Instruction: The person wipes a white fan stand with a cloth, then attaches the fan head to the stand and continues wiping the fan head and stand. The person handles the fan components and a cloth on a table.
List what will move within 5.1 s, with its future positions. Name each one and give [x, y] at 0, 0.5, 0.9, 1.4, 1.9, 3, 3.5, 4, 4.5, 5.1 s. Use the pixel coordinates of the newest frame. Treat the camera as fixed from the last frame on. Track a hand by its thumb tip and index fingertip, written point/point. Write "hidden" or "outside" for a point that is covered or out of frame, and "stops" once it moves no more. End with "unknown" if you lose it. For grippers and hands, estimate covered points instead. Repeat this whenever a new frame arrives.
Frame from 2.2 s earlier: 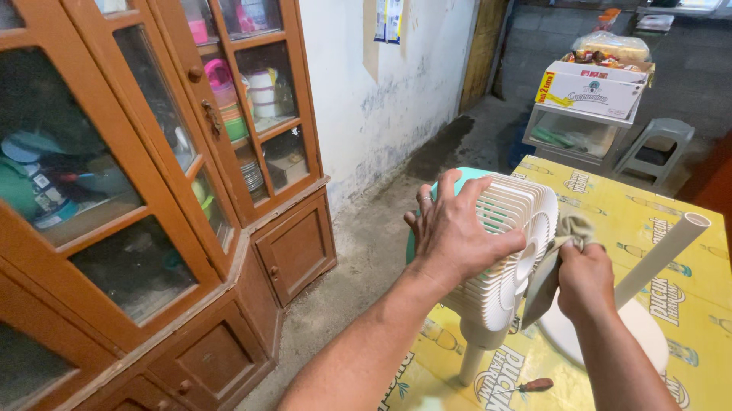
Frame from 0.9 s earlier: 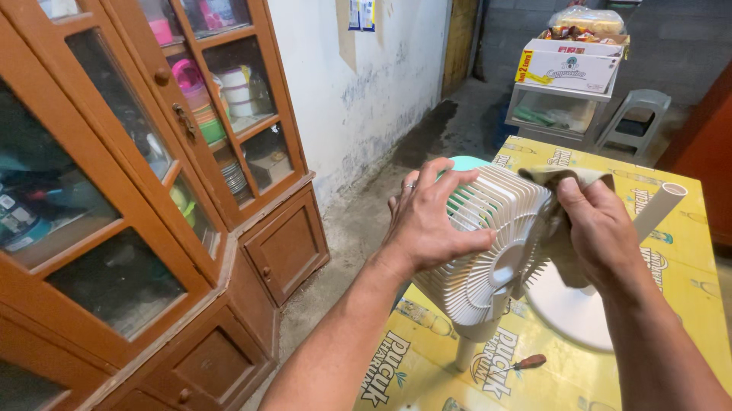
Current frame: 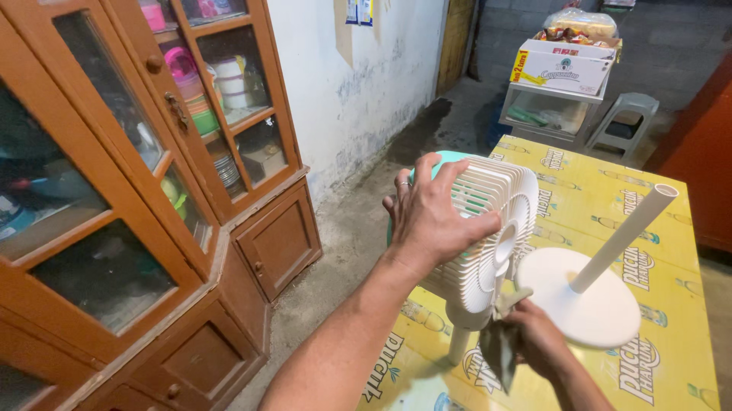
teal and white fan head: [475, 234] [470, 232] [489, 223] [510, 144] [479, 142] [499, 140] [479, 147] [464, 140] [457, 132] [428, 130]
olive-beige cloth: [501, 337] [450, 346] [455, 351] [441, 313] [476, 356] [447, 256] [440, 245] [477, 227] [492, 220] [483, 216]
left hand: [494, 226]/[466, 165] [510, 221]/[460, 168] [504, 201]/[462, 159] [472, 277]/[463, 231] [476, 277]/[461, 220] [479, 283]/[454, 240] [437, 263]/[449, 240] [482, 285]/[432, 226] [486, 278]/[422, 219] [459, 261]/[409, 208]
right hand: [505, 314]/[496, 296] [448, 330]/[458, 320] [453, 318]/[454, 308] [478, 310]/[451, 292] [456, 312]/[447, 317] [455, 263]/[450, 236] [452, 270]/[440, 239] [491, 266]/[476, 223] [473, 237]/[479, 215] [481, 213]/[453, 225]

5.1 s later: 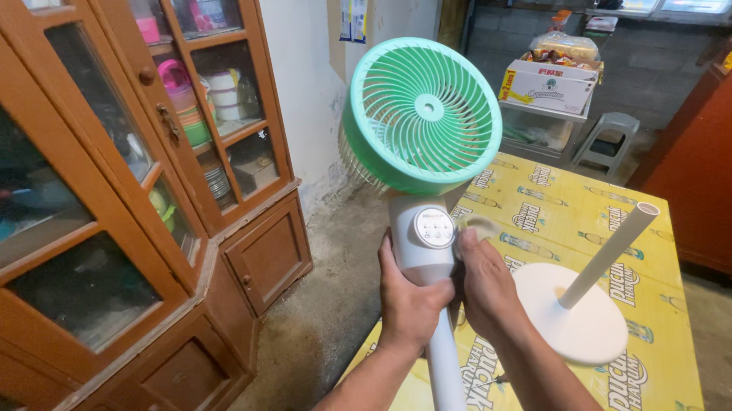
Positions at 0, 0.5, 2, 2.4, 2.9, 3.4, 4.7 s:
teal and white fan head: [421, 148] [445, 138] [467, 148] [480, 150] [472, 156] [499, 132] [407, 117]
olive-beige cloth: [475, 234] [486, 234] [501, 257] [412, 278] [517, 237] [515, 231] [475, 316]
left hand: [450, 279]/[401, 224] [456, 275]/[404, 214] [475, 305]/[446, 276] [487, 310]/[474, 284] [475, 301]/[455, 278] [475, 308]/[428, 248] [444, 194]/[401, 168]
right hand: [473, 231]/[445, 242] [479, 234]/[454, 235] [530, 226]/[478, 233] [525, 227]/[467, 220] [506, 226]/[478, 234] [462, 257]/[476, 230] [460, 320]/[467, 289]

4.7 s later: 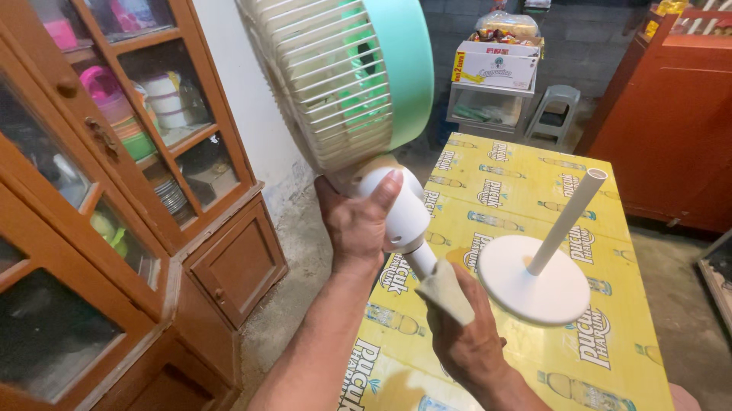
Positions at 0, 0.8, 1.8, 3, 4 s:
teal and white fan head: [349, 103] [354, 82] [466, 138] outside outside
olive-beige cloth: [446, 293] [462, 322] [406, 346] [406, 346] hidden
left hand: [396, 178]/[352, 157] [394, 148]/[344, 127] [426, 239]/[459, 202] [603, 256]/[608, 255] [629, 193]/[617, 168]
right hand: [430, 300]/[432, 269] [448, 343]/[448, 318] [420, 312]/[411, 301] [617, 245]/[615, 249] [651, 191]/[651, 192]

